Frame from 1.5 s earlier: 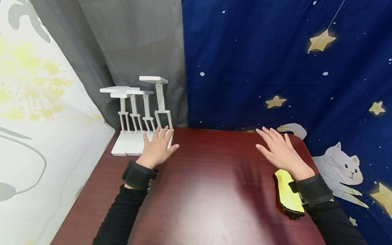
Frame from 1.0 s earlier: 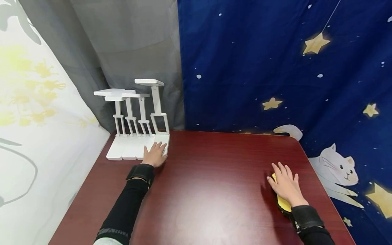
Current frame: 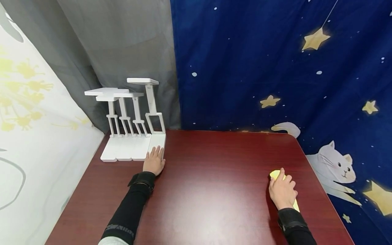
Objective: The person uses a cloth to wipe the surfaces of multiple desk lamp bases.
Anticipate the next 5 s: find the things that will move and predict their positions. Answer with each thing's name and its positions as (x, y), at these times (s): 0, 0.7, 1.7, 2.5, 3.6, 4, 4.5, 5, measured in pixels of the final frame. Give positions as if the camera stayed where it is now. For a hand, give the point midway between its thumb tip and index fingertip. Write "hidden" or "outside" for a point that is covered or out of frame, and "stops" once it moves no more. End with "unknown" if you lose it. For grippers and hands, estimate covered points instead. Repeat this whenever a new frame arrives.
white folding desk lamp: (153, 113) (159, 116) (168, 123) (178, 128) (193, 137) (199, 141) (206, 146) (209, 149)
left hand: (166, 154) (172, 158) (182, 166) (191, 174) (204, 185) (209, 190) (215, 197) (218, 200)

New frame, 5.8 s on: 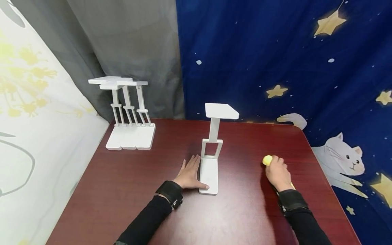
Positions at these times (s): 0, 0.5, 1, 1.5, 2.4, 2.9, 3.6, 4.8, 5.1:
folded yellow cloth: (279, 174) (245, 168) (234, 172) (228, 173) (228, 177) (228, 179) (228, 183) (229, 188) (229, 189)
right hand: (275, 163) (236, 159) (222, 164) (216, 165) (216, 172) (216, 174) (216, 178) (216, 183) (216, 183)

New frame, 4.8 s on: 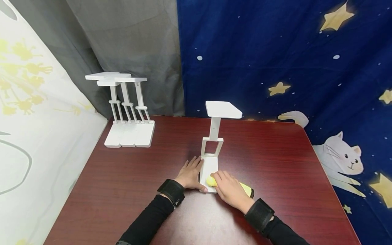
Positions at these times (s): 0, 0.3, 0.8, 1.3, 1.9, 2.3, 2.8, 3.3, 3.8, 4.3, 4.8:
folded yellow cloth: (230, 187) (230, 188) (230, 190) (231, 192) (231, 194) (231, 194) (232, 198) (233, 201) (227, 176) (219, 166) (218, 169)
right hand: (217, 182) (217, 182) (217, 184) (217, 186) (217, 188) (217, 189) (217, 193) (217, 196) (212, 171) (207, 160) (206, 163)

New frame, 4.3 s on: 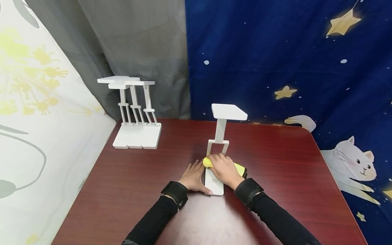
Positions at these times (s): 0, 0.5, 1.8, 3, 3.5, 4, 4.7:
folded yellow cloth: (225, 168) (223, 171) (225, 181) (226, 190) (228, 193) (229, 195) (239, 181)
right hand: (212, 162) (211, 165) (212, 178) (213, 187) (214, 191) (215, 195) unknown

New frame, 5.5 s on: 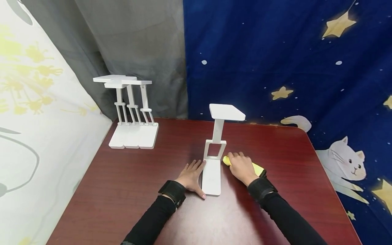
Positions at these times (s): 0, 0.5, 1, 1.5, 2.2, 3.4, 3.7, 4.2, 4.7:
folded yellow cloth: (244, 168) (239, 168) (239, 170) (239, 172) (240, 176) (241, 182) (241, 186) (242, 188) (242, 192)
right hand: (235, 161) (229, 163) (228, 165) (228, 168) (228, 172) (228, 179) (228, 182) (228, 185) (229, 189)

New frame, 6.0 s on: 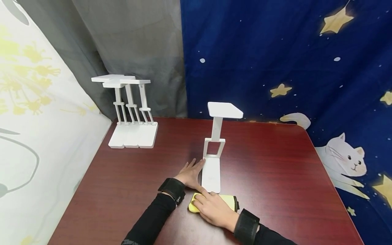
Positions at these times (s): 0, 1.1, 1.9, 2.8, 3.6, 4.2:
folded yellow cloth: (213, 203) (220, 202) (234, 205) (236, 203) (218, 201) (223, 202)
right hand: (200, 207) (206, 204) (219, 205) (221, 200) (203, 204) (208, 203)

